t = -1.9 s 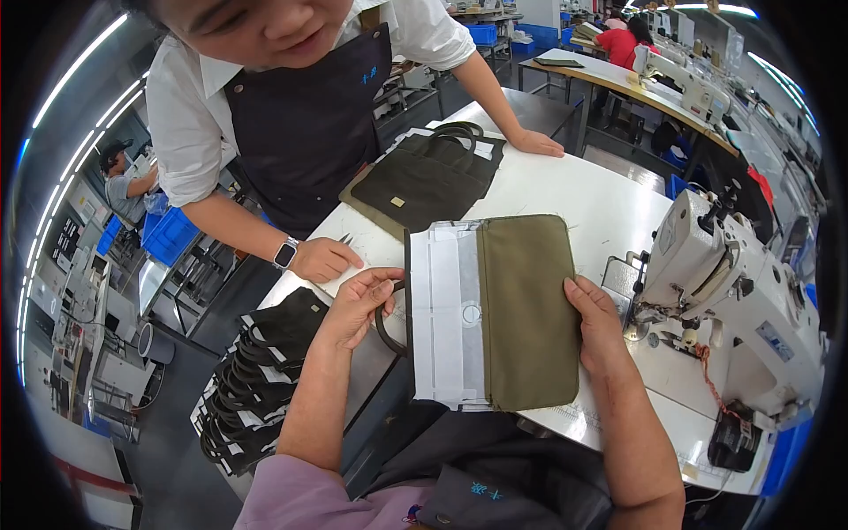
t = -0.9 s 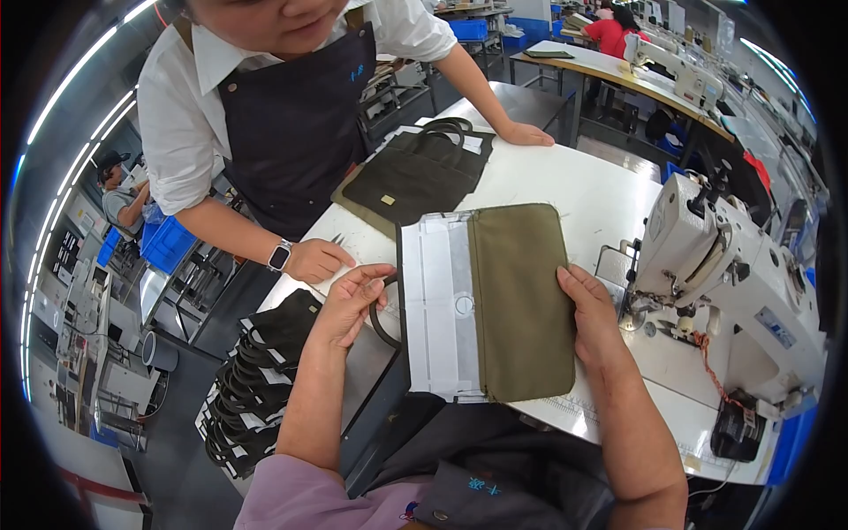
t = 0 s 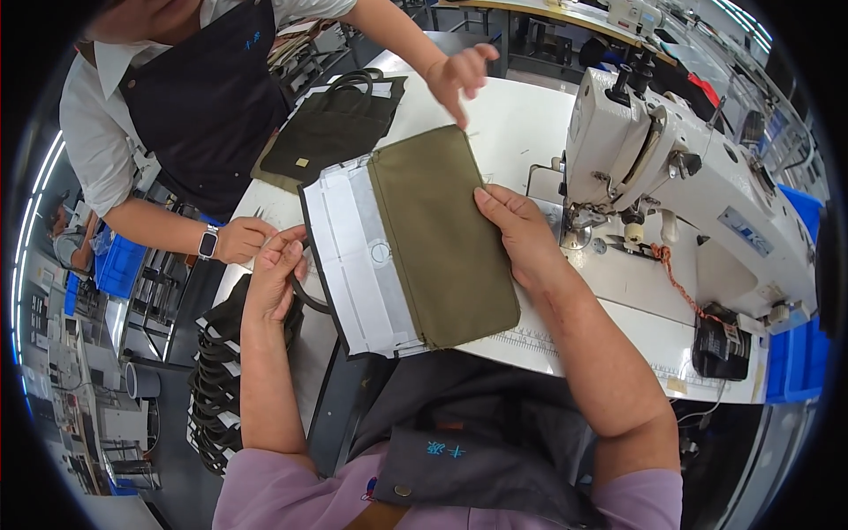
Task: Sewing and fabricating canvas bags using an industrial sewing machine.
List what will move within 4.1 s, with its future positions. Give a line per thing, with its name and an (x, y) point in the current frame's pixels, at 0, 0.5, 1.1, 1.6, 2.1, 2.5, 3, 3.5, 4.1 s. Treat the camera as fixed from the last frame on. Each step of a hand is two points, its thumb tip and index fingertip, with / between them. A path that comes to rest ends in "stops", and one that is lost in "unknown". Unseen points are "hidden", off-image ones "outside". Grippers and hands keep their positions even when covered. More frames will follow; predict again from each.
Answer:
olive canvas bag panel with handle and white lining: (408, 245) (397, 244) (363, 214) (327, 188) (335, 222) (343, 237) (338, 242) (337, 248) (432, 344)
left hand: (298, 240)/(304, 227) (296, 240)/(295, 232) (230, 244)/(233, 242) (192, 266)/(192, 261) (202, 312)/(194, 299) (211, 316)/(203, 304) (219, 315)/(210, 306) (214, 320)/(203, 309) (396, 432)/(396, 438)
right hand: (479, 188)/(456, 197) (489, 181)/(455, 193) (464, 212)/(435, 219) (466, 207)/(465, 209) (617, 230)/(618, 259) (622, 218)/(627, 257) (617, 217)/(624, 250) (614, 223)/(625, 249) (524, 267)/(509, 294)

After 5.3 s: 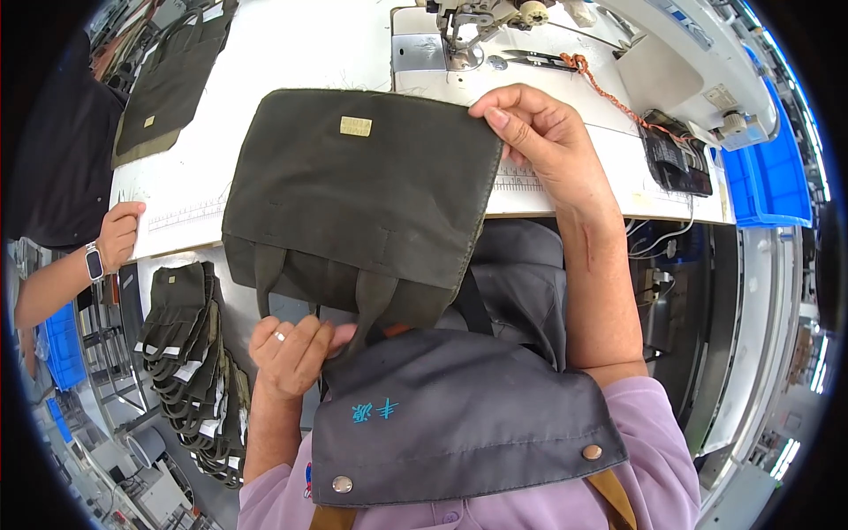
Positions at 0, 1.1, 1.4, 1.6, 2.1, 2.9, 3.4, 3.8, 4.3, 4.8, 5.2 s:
olive canvas bag panel with handle and white lining: (358, 205) (324, 227) (321, 223) (317, 222) (317, 220) (314, 215) (320, 195) (321, 196) (322, 202) (320, 208) (319, 215)
left hand: (343, 322)/(325, 326) (185, 268)/(221, 276) (181, 268)/(216, 270) (179, 268)/(214, 270) (182, 267)/(215, 269) (183, 267)/(214, 267) (201, 241)/(234, 245) (198, 241)/(230, 244) (207, 247)/(236, 247) (204, 257)/(234, 254) (205, 258)/(233, 255)
right hand: (489, 112)/(474, 113) (422, 71)/(407, 79) (432, 78)/(423, 86) (433, 77)/(428, 85) (441, 70)/(423, 80) (399, 92)/(393, 71) (381, 94)/(372, 97) (387, 95)/(371, 98) (384, 95)/(367, 99) (385, 89)/(371, 85) (373, 95)/(360, 73)

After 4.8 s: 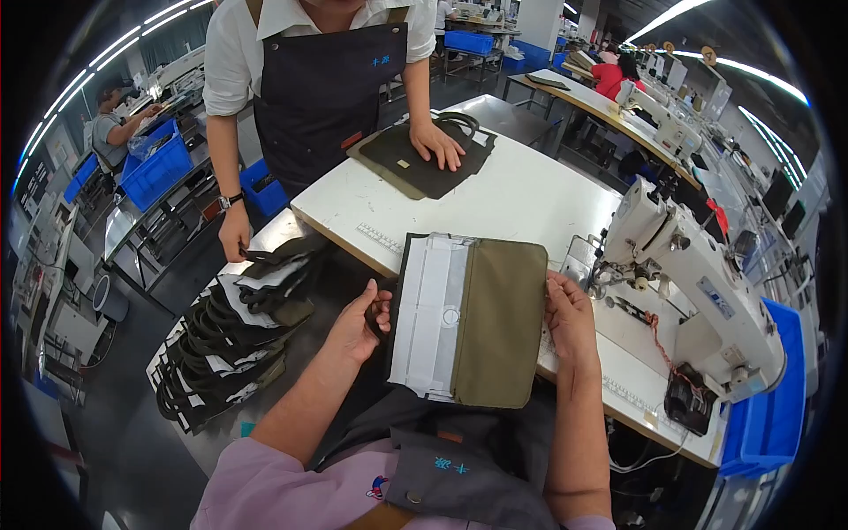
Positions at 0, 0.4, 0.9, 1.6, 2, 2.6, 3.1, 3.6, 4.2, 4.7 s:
olive canvas bag panel with handle and white lining: (468, 319) (467, 322) (471, 320) (467, 321) (461, 318) (463, 288) (504, 321) (517, 327) stops
left hand: (369, 279)/(387, 296) (371, 280)/(387, 297) (379, 281)/(393, 296) (379, 283)/(391, 297) (374, 282)/(387, 295) (383, 317)/(376, 291) (461, 415)/(467, 383) (459, 265)/(458, 262) unknown
right hand: (548, 282)/(540, 274) (543, 282)/(541, 263) (553, 288)/(547, 273) (556, 292)/(547, 280) (555, 290)/(546, 279) (588, 289)/(557, 278) (590, 300)/(569, 307) (608, 314)/(589, 313) (606, 335)/(597, 339) (600, 341)/(592, 349)

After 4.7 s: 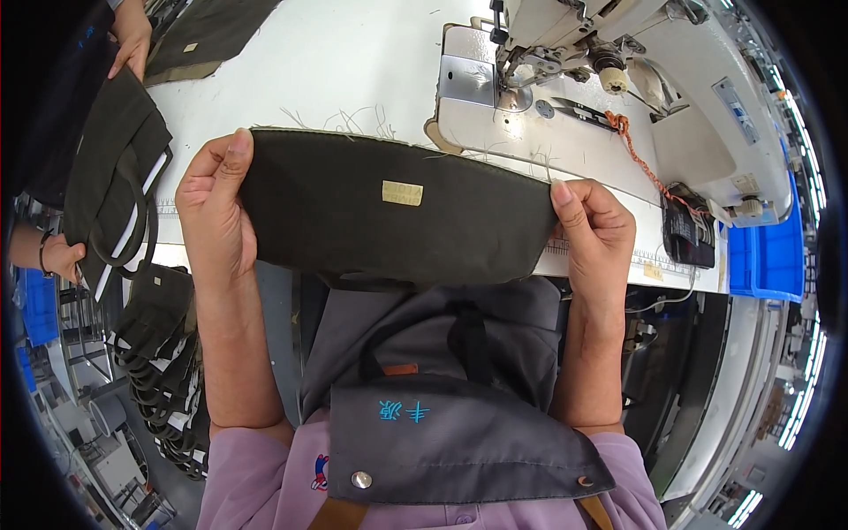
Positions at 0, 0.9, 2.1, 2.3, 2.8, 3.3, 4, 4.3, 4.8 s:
olive canvas bag panel with handle and white lining: (395, 216) (415, 214) (414, 211) (415, 207) (419, 206) (423, 205) (420, 212) stops
left hand: (236, 138)/(247, 137) (302, 135)/(305, 136) (310, 127)/(323, 131) (302, 125)/(315, 127) (297, 122)/(316, 129) (302, 123)/(319, 136) (298, 142)/(322, 145) (296, 144)/(320, 147) (290, 145)/(320, 148)
right hand: (555, 184)/(545, 196) (578, 184)/(568, 194) (562, 180)/(562, 196) (566, 177)/(564, 193) (572, 174)/(566, 182) (576, 175)/(570, 182) (574, 180)/(570, 187) stops

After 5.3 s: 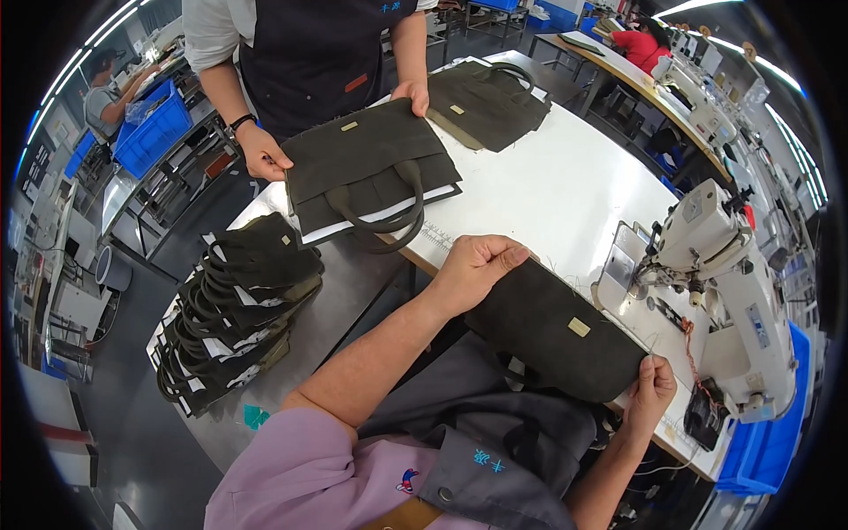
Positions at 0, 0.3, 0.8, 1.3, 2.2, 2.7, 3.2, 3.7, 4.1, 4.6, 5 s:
olive canvas bag panel with handle and white lining: (556, 333) (555, 334) (555, 331) (550, 338) (561, 358) (541, 385) (537, 395) (527, 319) (383, 173) (380, 184) (397, 180)
left hand: (527, 250)/(528, 259) (526, 252)/(529, 261) (513, 241)/(522, 253) (494, 210)/(526, 243) (534, 307)/(533, 301) (479, 361)/(484, 345) (465, 396)/(479, 367) (463, 383)/(470, 356) (362, 227)/(367, 215) (314, 211)/(321, 200) (338, 286)/(324, 259)
right hand: (647, 357)/(640, 363) (649, 359)/(641, 364) (647, 354)/(637, 361) (650, 354)/(641, 357) (656, 355)/(648, 360) (636, 370)/(632, 380) (662, 429)/(660, 417) (694, 299)/(681, 295) (590, 309)/(600, 280) (609, 361)/(606, 355) (605, 365)/(602, 362)

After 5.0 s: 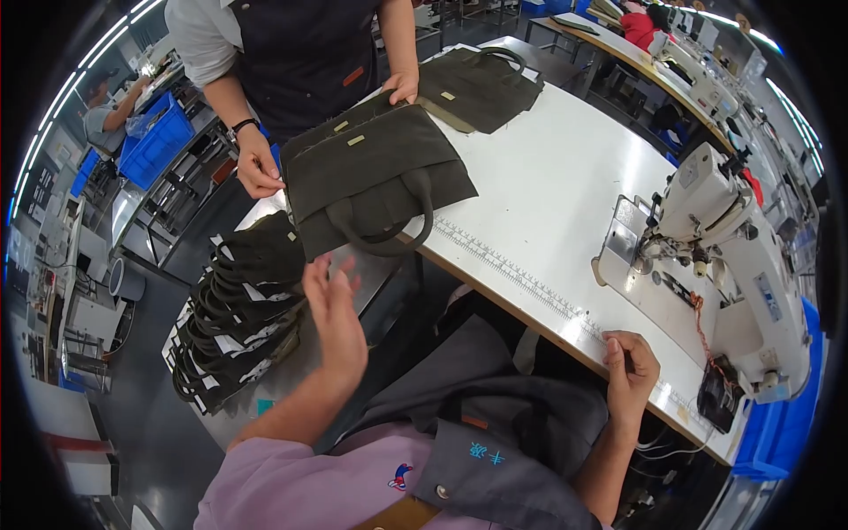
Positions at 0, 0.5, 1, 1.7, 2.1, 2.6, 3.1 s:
left hand: (338, 273)/(323, 249) (506, 361)/(512, 353) (602, 371)/(622, 357) (618, 252)/(616, 247) (626, 268)/(621, 265) (636, 296)/(623, 292) (636, 313)/(630, 315)
right hand: (611, 340)/(608, 338) (563, 390)/(572, 377) (570, 386)/(589, 367) (574, 390)/(594, 372) (579, 388)/(599, 372) (578, 388)/(598, 372) (580, 389)/(593, 377)

